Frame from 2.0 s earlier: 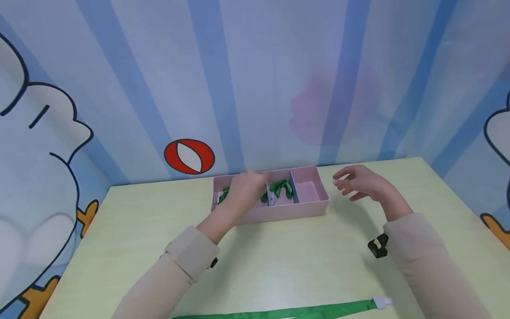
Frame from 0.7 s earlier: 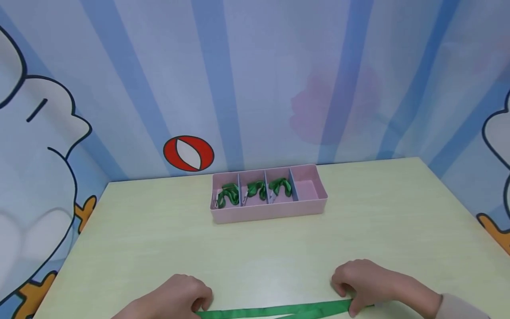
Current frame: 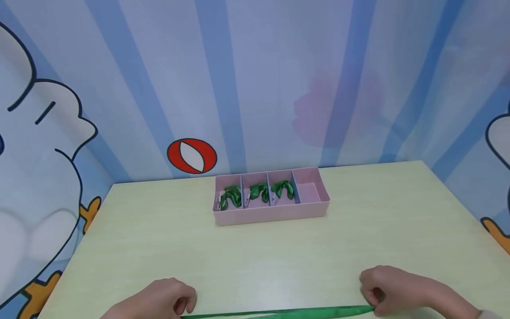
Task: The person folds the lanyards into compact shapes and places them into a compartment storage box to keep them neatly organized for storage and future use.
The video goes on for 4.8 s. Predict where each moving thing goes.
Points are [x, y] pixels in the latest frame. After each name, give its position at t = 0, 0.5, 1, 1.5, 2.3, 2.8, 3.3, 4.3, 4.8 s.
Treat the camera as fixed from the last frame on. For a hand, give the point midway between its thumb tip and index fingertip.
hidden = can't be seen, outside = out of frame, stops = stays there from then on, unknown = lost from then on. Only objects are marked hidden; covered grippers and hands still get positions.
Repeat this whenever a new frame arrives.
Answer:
green lanyard with white clip: [285, 314] [285, 288] [283, 260] [281, 249] [281, 241] [281, 232] [283, 231] [285, 228] [285, 236]
left hand: [196, 305] [190, 289] [185, 252] [180, 241] [178, 242] [179, 226] [187, 231] [188, 220] [201, 212]
right hand: [365, 297] [367, 272] [371, 250] [367, 240] [379, 225] [375, 223] [375, 220] [379, 216] [369, 212]

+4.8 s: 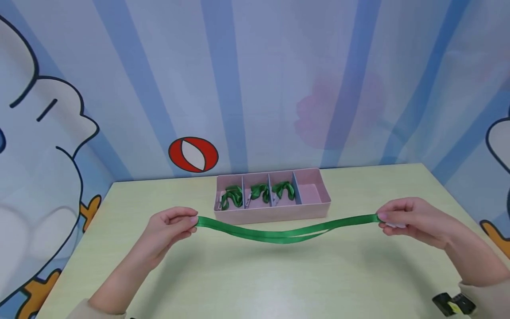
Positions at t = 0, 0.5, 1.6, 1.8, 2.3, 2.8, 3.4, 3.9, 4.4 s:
green lanyard with white clip: [287, 237] [291, 244] [295, 251] [299, 254] [301, 242] [303, 234] stops
left hand: [203, 211] [223, 206] [264, 208] [273, 210] [294, 212] [297, 213] [297, 213] [304, 215] [295, 204]
right hand: [370, 213] [356, 211] [327, 211] [321, 212] [306, 213] [303, 208] stops

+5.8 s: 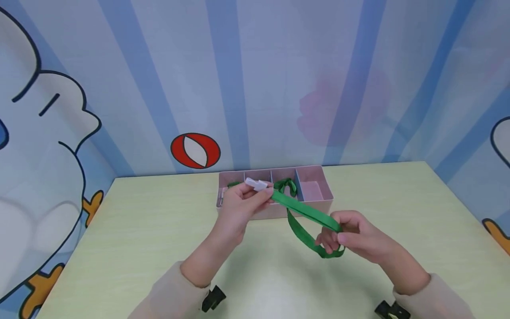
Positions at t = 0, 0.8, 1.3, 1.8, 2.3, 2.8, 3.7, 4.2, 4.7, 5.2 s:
green lanyard with white clip: [307, 213] [317, 227] [316, 220] [302, 214] [294, 215] [298, 209] [296, 212] [295, 212] [298, 215] [301, 221]
left hand: [269, 186] [270, 203] [265, 206] [252, 198] [251, 196] [250, 195] [253, 200] [253, 200] [260, 201] [271, 205]
right hand: [328, 231] [358, 254] [360, 224] [347, 211] [341, 224] [349, 211] [341, 214] [339, 216] [336, 216] [325, 218]

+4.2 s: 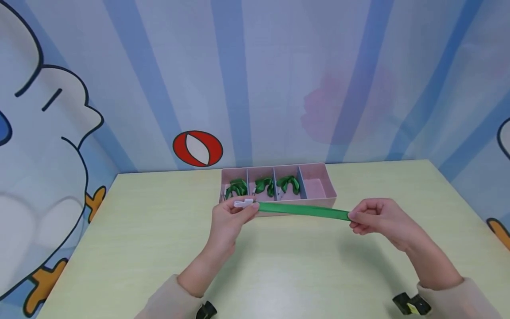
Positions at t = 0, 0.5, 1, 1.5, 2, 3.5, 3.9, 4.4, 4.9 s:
green lanyard with white clip: [298, 210] [300, 213] [304, 219] [304, 224] [304, 223] [302, 216] [305, 217] [308, 226] [308, 227]
left hand: [256, 197] [262, 199] [273, 202] [291, 209] [296, 210] [289, 203] [284, 203] [288, 214] [284, 213]
right hand: [342, 214] [339, 215] [328, 216] [309, 218] [301, 214] [300, 212] [314, 222] [317, 233] [328, 224]

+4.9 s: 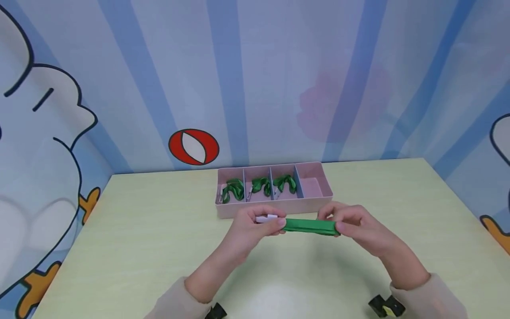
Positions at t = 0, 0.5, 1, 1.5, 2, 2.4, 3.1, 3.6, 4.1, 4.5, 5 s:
green lanyard with white clip: [305, 226] [298, 226] [294, 220] [292, 222] [296, 225] [297, 224] [299, 222] [299, 222] [298, 219] [298, 218] [301, 221]
left hand: [281, 213] [276, 214] [275, 211] [274, 213] [282, 216] [287, 216] [297, 217] [296, 215] [299, 216] [296, 215] [290, 214]
right hand: [325, 223] [318, 221] [315, 213] [312, 218] [317, 222] [314, 222] [301, 219] [300, 218] [298, 216] [299, 221] [302, 212]

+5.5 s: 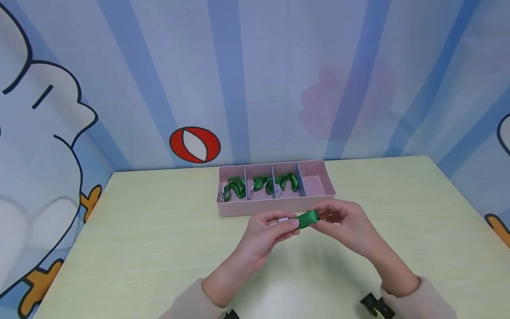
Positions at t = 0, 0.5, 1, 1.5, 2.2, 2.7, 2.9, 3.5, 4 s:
green lanyard with white clip: [305, 219] [304, 220] [305, 221] [305, 225] [302, 210] [306, 197] [307, 192] [314, 179] hidden
left hand: [293, 214] [294, 214] [298, 213] [300, 223] [296, 209] [297, 196] [299, 192] [307, 179] unknown
right hand: [305, 213] [305, 213] [308, 215] [307, 219] [328, 186] [329, 178] [327, 178] [325, 179] unknown

